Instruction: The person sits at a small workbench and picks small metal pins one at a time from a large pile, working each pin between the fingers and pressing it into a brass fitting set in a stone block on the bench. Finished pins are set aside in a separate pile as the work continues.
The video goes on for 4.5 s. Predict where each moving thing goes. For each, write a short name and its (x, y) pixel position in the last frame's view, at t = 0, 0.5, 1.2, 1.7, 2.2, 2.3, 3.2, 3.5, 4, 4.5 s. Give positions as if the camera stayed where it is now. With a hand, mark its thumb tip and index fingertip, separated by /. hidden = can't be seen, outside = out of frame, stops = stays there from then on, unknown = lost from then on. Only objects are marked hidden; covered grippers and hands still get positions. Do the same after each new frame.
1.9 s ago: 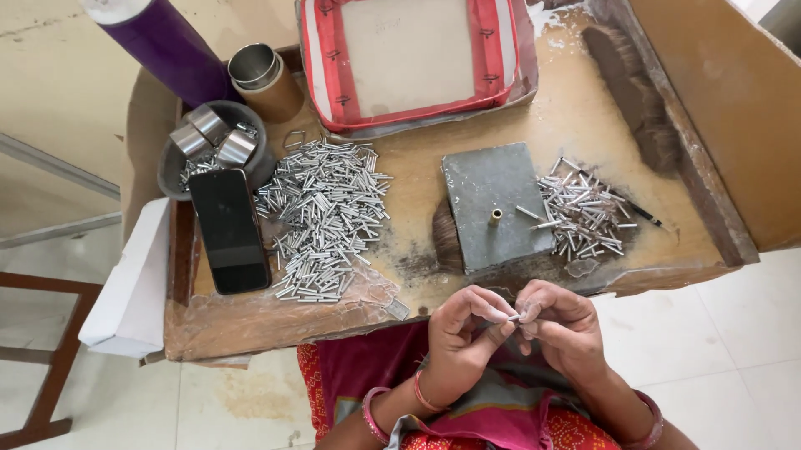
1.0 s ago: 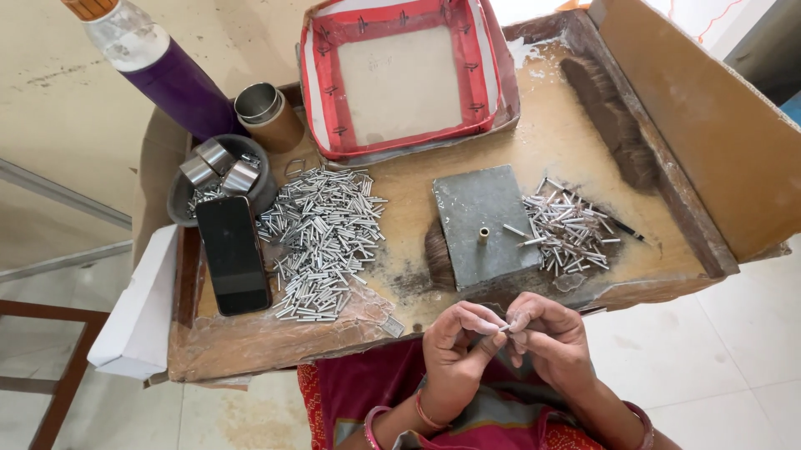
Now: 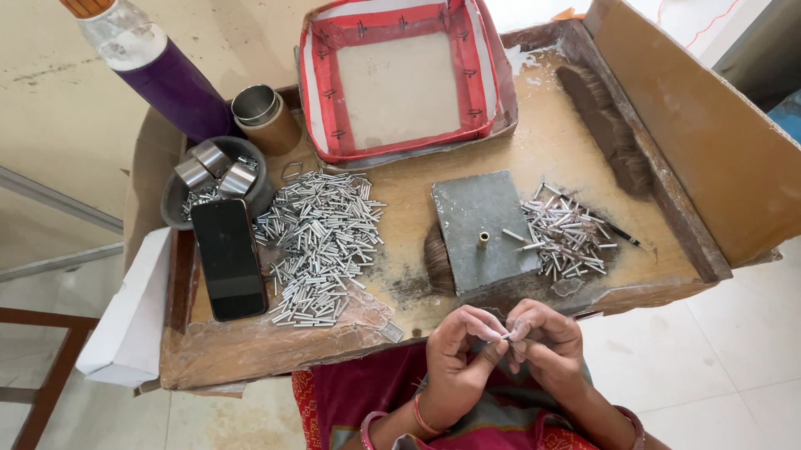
left hand: (505, 344)/(493, 340) (508, 343)/(496, 342) (512, 343)/(498, 344) (512, 343)/(502, 343) (513, 344)/(504, 342) (513, 343)/(504, 341) (514, 333)/(507, 331) (512, 339)/(504, 335) (509, 341)/(498, 334) (519, 352)/(502, 348)

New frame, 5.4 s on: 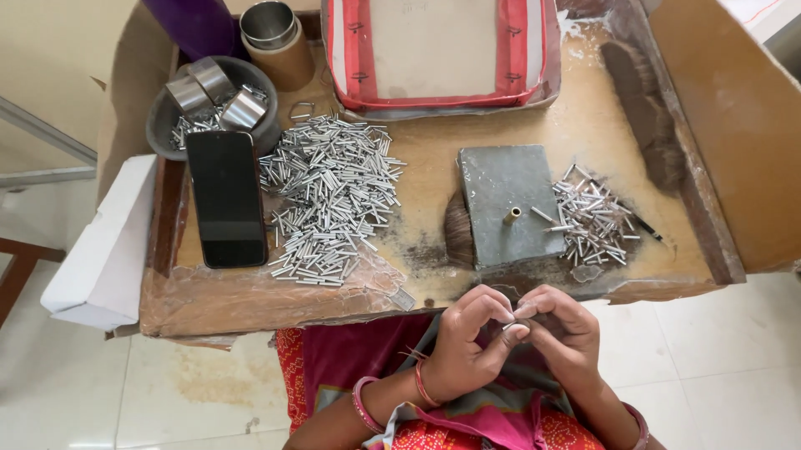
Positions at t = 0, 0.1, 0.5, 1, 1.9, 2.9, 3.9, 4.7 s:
small silver metal pin: (509, 325) (510, 329) (510, 334) (513, 341) (516, 335) hidden hidden hidden
left hand: (523, 329)/(504, 321) (524, 332)/(506, 324) (523, 334)/(507, 324) (526, 337)/(513, 327) (514, 345)/(513, 334) (514, 340)/(511, 337) (472, 313)/(467, 298) (512, 344)/(509, 340)
right hand: (525, 325)/(524, 316) (528, 326)/(526, 318) (528, 332)/(525, 320) (530, 336)/(528, 326) (531, 343)/(525, 331) (532, 344)/(523, 329) (531, 333)/(527, 326) (521, 359)/(522, 314)

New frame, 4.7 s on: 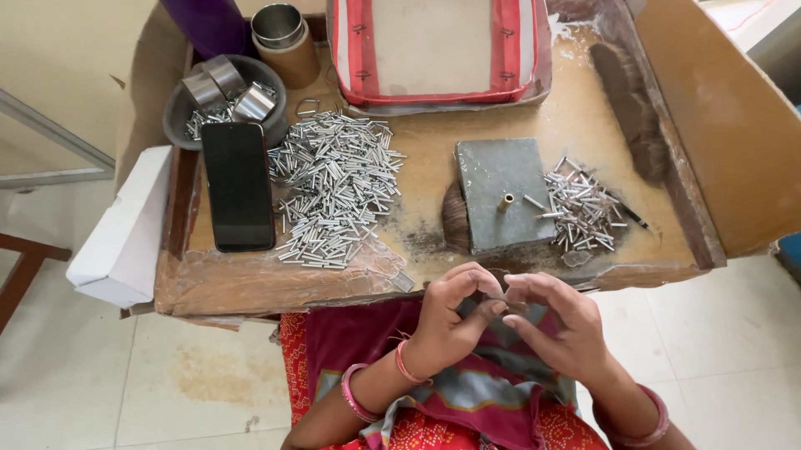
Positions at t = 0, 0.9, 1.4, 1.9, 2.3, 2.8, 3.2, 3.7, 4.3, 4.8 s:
left hand: (499, 304)/(496, 299) (509, 211)/(499, 192) (505, 215)/(493, 206) (500, 213)/(493, 205) (501, 212)/(489, 207) (503, 215)/(491, 206) (556, 259)/(552, 253) (568, 300)/(561, 298) (393, 184)/(398, 184) (466, 249)/(471, 243)
right hand: (509, 321)/(510, 277) (522, 196)/(518, 195) (521, 199)/(513, 188) (513, 213)/(510, 178) (512, 214)/(500, 186) (513, 196)/(514, 190) (569, 239)/(564, 234) (576, 297)/(579, 282) (602, 272)/(603, 264) (562, 263)/(565, 260)

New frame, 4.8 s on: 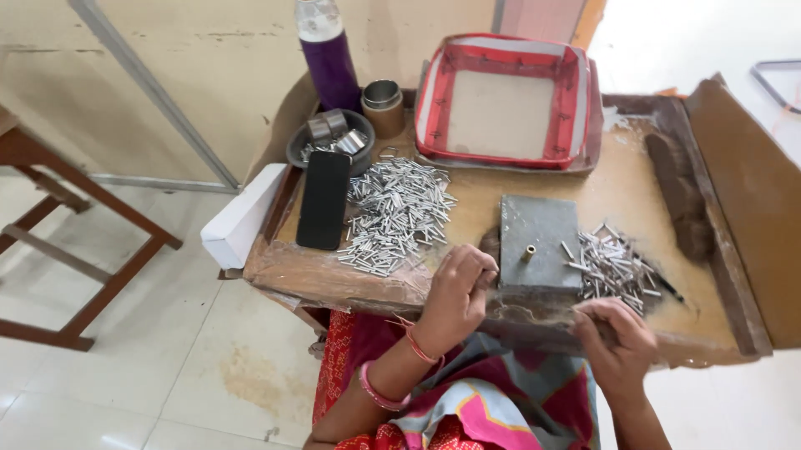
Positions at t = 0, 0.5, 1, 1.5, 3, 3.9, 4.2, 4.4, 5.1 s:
small silver metal pin: hidden hidden (538, 316) (551, 331) (560, 336) (559, 339) stops
left hand: (489, 276)/(492, 270) (532, 314)/(539, 308) (531, 332)/(544, 323) (548, 335)/(538, 330) (554, 339)/(549, 334) (560, 339)/(549, 335) (568, 346)/(554, 336) stops
right hand: (580, 314)/(583, 312) (555, 322)/(548, 320) (555, 343)/(553, 330) (572, 343)/(569, 335) (575, 343)/(575, 330) (570, 349)/(568, 338) (574, 350)/(573, 338) (574, 350)/(573, 340) (567, 359)/(566, 349)

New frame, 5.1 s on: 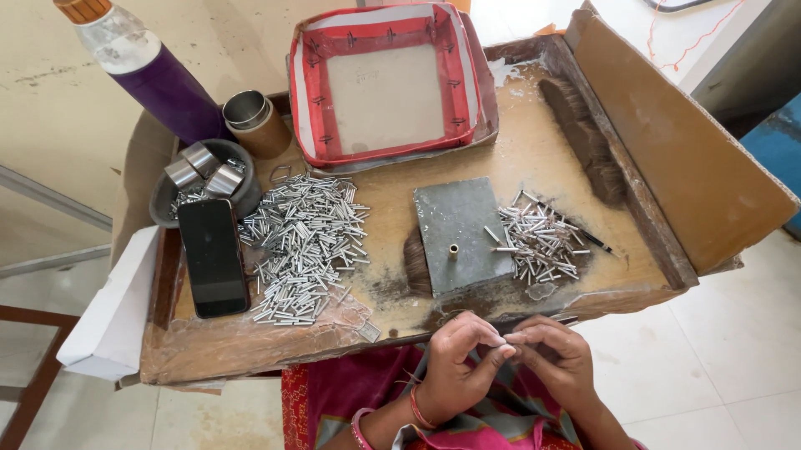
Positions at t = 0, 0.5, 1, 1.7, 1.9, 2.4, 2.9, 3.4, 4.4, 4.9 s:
small silver metal pin: (504, 344) (503, 347) (504, 346) (515, 344) (519, 343) (520, 339) (525, 343) (522, 347) hidden hidden
left hand: (511, 347)/(496, 345) (507, 349)/(494, 344) (512, 347)/(499, 342) (521, 347)/(508, 339) (523, 344)/(511, 333) (518, 342)/(506, 340) (521, 346)/(511, 341) (525, 351)/(506, 347) (430, 260)/(424, 239) (434, 246)/(422, 241)
right hand: (515, 349)/(512, 340) (513, 353)/(512, 346) (514, 351)/(512, 342) (518, 354)/(515, 348) (533, 348)/(533, 339) (534, 344)/(534, 333) (537, 346)/(539, 336) (532, 347)/(535, 338) (523, 253)/(525, 239) (472, 248)/(458, 231)

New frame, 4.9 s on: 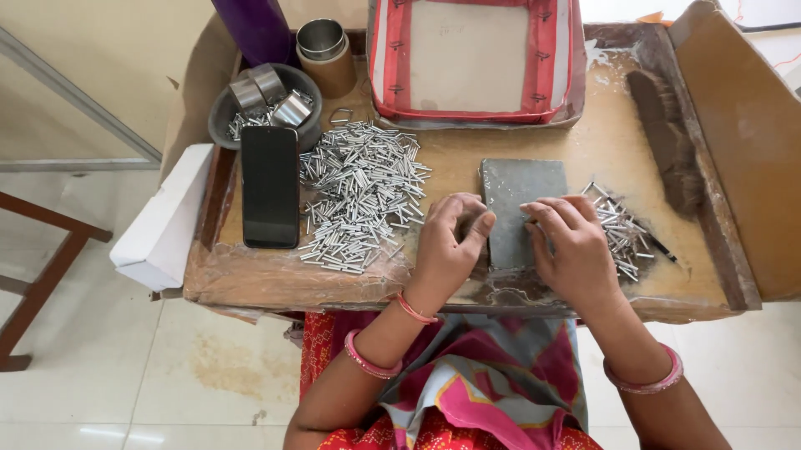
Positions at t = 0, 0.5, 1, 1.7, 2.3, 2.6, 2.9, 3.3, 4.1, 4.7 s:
small tuft of brown bristles: hidden hidden hidden (530, 314) (545, 331) (545, 323) (544, 322) (538, 327) hidden hidden
left hand: (492, 217)/(480, 209) (476, 209)/(481, 204) (468, 268)/(467, 256) (517, 338)/(547, 307) (540, 331)/(547, 328) (541, 322)/(543, 320) (542, 318)/(544, 315) stops
right hand: (534, 227)/(525, 206) (483, 261)/(476, 247) (480, 265)/(480, 256) (537, 320)/(532, 315) (546, 341)/(539, 325) (538, 336)/(533, 323) (528, 340)/(525, 325) (512, 352)/(507, 343) (514, 347)/(507, 333) (512, 347)/(505, 335)

